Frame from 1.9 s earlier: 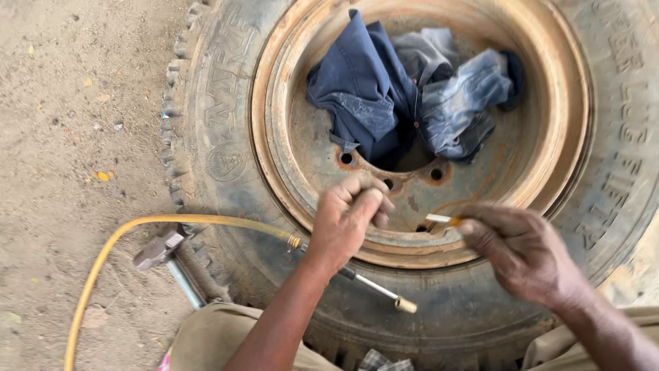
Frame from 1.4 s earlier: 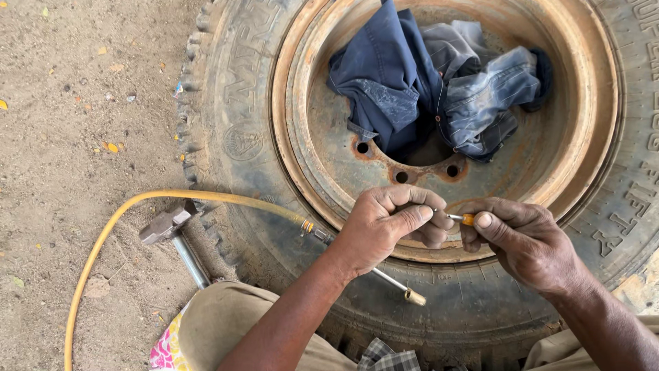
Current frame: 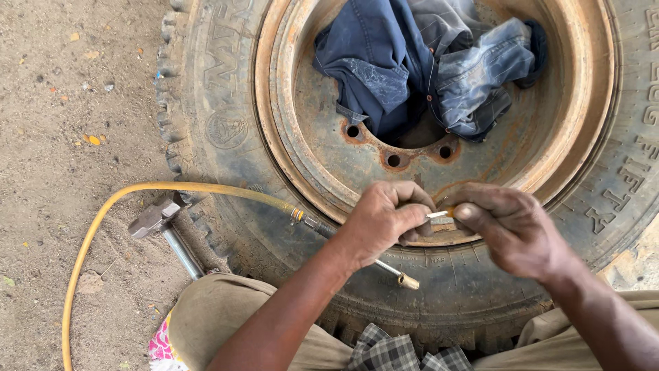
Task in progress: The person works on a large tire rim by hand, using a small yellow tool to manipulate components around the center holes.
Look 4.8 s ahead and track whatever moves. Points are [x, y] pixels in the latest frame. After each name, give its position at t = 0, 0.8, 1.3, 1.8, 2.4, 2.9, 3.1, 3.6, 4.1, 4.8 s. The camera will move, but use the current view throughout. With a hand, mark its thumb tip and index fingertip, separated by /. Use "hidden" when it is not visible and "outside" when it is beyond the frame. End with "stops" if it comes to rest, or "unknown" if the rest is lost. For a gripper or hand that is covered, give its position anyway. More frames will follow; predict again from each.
small yellow-handled valve tool: [449, 212] [445, 174] [454, 203] [450, 204] [444, 213] [459, 214] [465, 213] [483, 172] [464, 180] hidden
left hand: [421, 204]/[426, 206] [413, 186]/[417, 159] [441, 223]/[444, 206] [433, 221]/[431, 213] [426, 234]/[417, 227] [432, 217]/[439, 202] [440, 234]/[449, 219] [422, 187]/[426, 172] [451, 197]/[452, 188] [454, 196]/[458, 192]
right hand: [470, 207]/[454, 206] [446, 193]/[435, 178] [451, 214]/[438, 198] [449, 211]/[444, 195] [451, 215]/[444, 205] [466, 214]/[462, 206] [468, 214]/[466, 203] [480, 175]/[475, 165] [464, 176]/[467, 173] [463, 178]/[478, 187]

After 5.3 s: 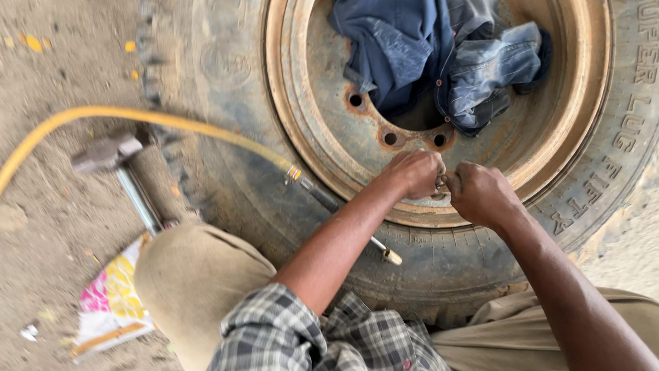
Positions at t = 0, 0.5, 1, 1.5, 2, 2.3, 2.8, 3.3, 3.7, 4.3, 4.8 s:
left hand: [430, 186]/[435, 186] [436, 182]/[440, 177] [436, 183]/[437, 173] [435, 180]/[440, 169] [440, 186]/[437, 174] [431, 182]/[435, 174] [431, 180]/[436, 177] [426, 191]/[438, 189] [426, 194]/[431, 190] [406, 185]/[414, 188] [417, 196]/[416, 192]
right hand: [445, 177]/[457, 187] [445, 180]/[463, 194] [449, 183]/[454, 184] [443, 182]/[440, 178] [452, 183]/[443, 179] [449, 182]/[442, 180] [445, 195]/[457, 166] [454, 176]/[456, 168] [442, 188]/[451, 169] [444, 178]/[448, 154] [441, 178]/[449, 155]

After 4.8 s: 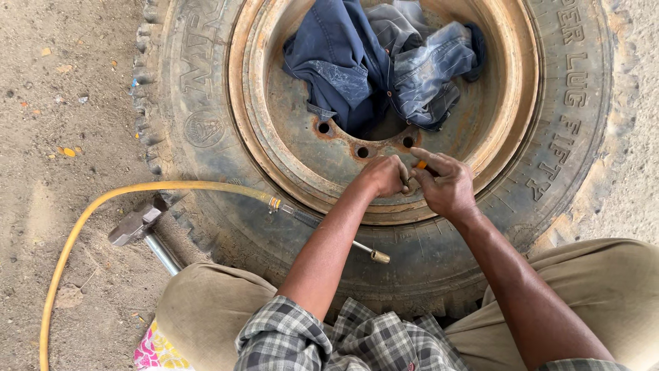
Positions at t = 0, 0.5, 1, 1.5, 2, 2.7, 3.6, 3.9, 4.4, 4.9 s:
small yellow-handled valve tool: [420, 166] [419, 171] [417, 169] [420, 172] [420, 170] [420, 169] [442, 166] hidden hidden hidden
left hand: [408, 193]/[406, 189] [411, 190]/[406, 190] [409, 192]/[407, 190] [409, 193]/[407, 190] [409, 192]/[406, 190] [408, 192]/[406, 190] [405, 192]/[408, 190] [408, 194]/[410, 189] [409, 186]/[409, 184] [412, 183]/[418, 180]
right hand: [412, 171]/[413, 149] [413, 169]/[410, 151] [410, 178]/[412, 156] [421, 171]/[412, 157] [413, 176]/[414, 158] [415, 173]/[412, 154] [441, 161]/[441, 149] [418, 178]/[417, 176] [427, 186]/[424, 183] [428, 179]/[435, 190]

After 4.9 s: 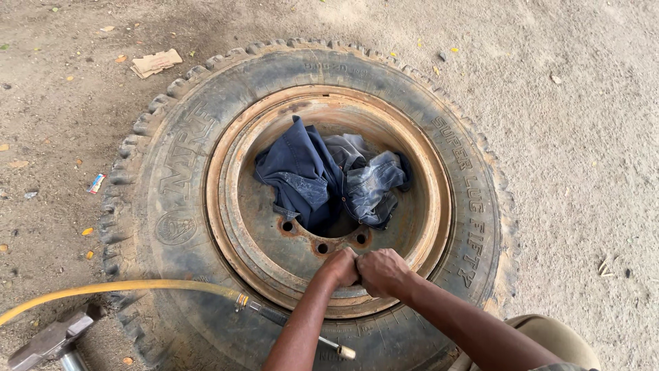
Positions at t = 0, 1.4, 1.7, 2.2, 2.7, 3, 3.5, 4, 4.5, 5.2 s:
small yellow-handled valve tool: hidden hidden hidden hidden hidden hidden [384, 253] [375, 261] stops
left hand: [356, 274]/[361, 270] [352, 278]/[353, 279] [359, 280]/[355, 276] [357, 279]/[356, 275] [360, 278]/[360, 274] [362, 279]/[364, 275] [357, 286]/[361, 283] [356, 285]/[360, 284] [358, 287]/[360, 287] [360, 290]/[361, 289]
right hand: [370, 268]/[376, 277] [367, 269]/[363, 269] [362, 274]/[361, 266] [370, 273]/[365, 271] [367, 268]/[365, 263] [371, 270]/[373, 257] [382, 263]/[381, 254] [370, 265]/[376, 261] stops

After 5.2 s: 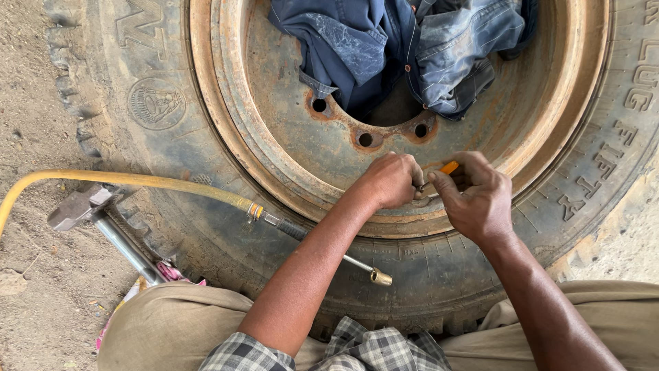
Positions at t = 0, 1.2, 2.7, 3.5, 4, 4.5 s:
small yellow-handled valve tool: [447, 169] [457, 179] [453, 181] [450, 178] [457, 188] [465, 172]
left hand: [416, 196]/[418, 193] [422, 192]/[425, 184] [428, 189]/[428, 190] [427, 191]/[430, 191] [436, 192]/[442, 178] [438, 190]/[442, 183]
right hand: [435, 174]/[445, 164] [449, 186]/[457, 149] [436, 189]/[448, 155] [441, 188]/[447, 157] [453, 185]/[451, 153] [457, 182]/[463, 147]

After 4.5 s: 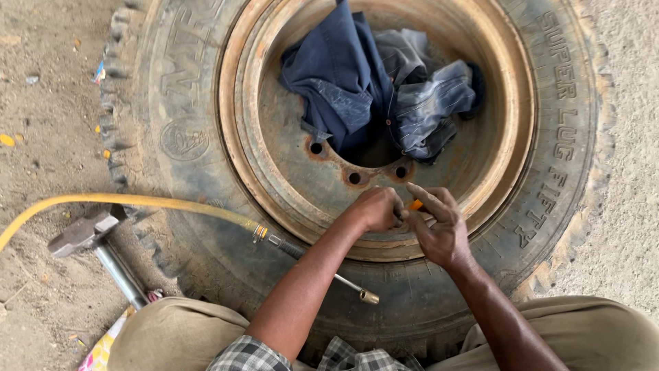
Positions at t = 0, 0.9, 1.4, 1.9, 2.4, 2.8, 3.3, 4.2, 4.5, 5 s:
small yellow-handled valve tool: [415, 205] [431, 201] [440, 198] [434, 202] [442, 200] [435, 200] [440, 200] stops
left hand: [397, 223]/[400, 219] [406, 209]/[408, 208] [420, 211]/[413, 204] [419, 207]/[418, 195] [412, 202]/[416, 200] [416, 202]/[421, 197] stops
right hand: [409, 213]/[412, 185] [419, 204]/[428, 208] [431, 202]/[446, 209] [428, 218]/[427, 191] [439, 196]/[451, 202] [436, 200]/[437, 198] [439, 200]/[432, 197] [438, 197]/[431, 192] [435, 198]/[437, 198] [431, 208]/[441, 189]

